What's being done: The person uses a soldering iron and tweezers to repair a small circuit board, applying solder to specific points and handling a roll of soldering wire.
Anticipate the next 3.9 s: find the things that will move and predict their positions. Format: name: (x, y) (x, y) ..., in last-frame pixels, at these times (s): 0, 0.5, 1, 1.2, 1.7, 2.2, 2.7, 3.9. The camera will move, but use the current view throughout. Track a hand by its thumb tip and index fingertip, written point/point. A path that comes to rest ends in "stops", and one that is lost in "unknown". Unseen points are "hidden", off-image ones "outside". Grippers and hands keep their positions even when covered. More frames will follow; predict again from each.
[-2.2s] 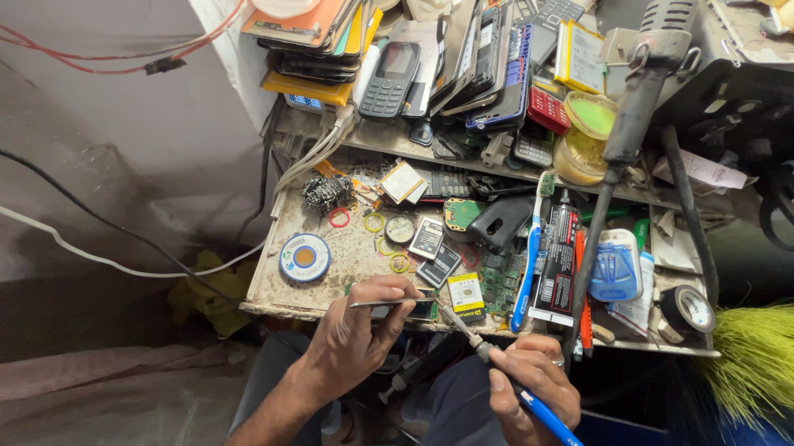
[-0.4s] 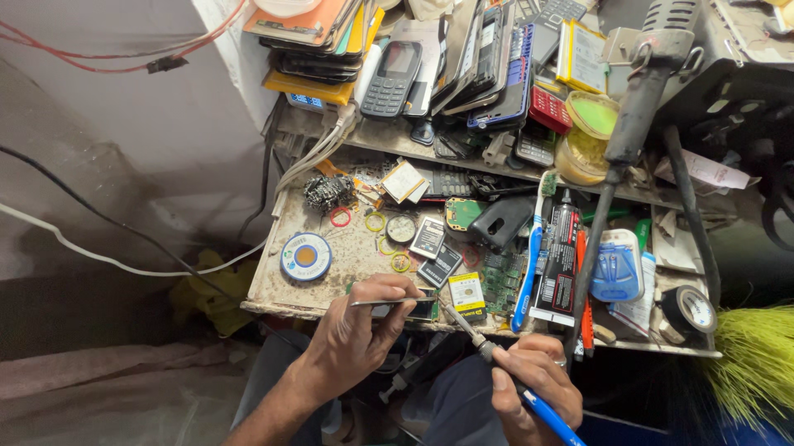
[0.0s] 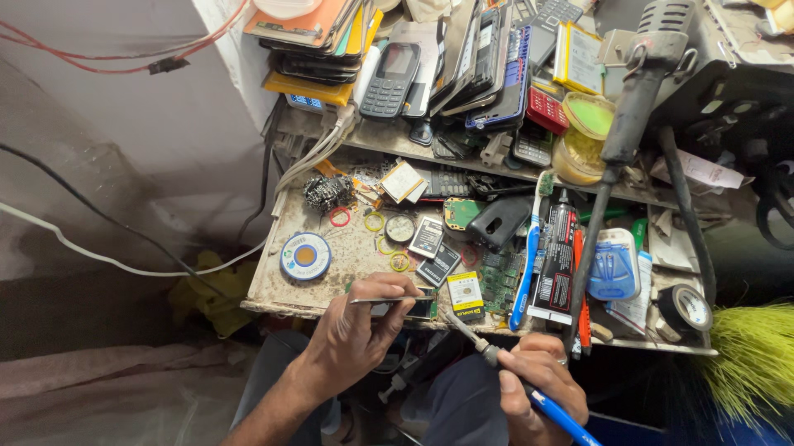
right hand: (501, 373)/(506, 350) (500, 372)/(508, 348) (509, 374)/(513, 348) (496, 374)/(502, 347) (489, 373)/(494, 351) (486, 372)/(491, 352) (483, 371)/(491, 351) (494, 371)/(502, 348)

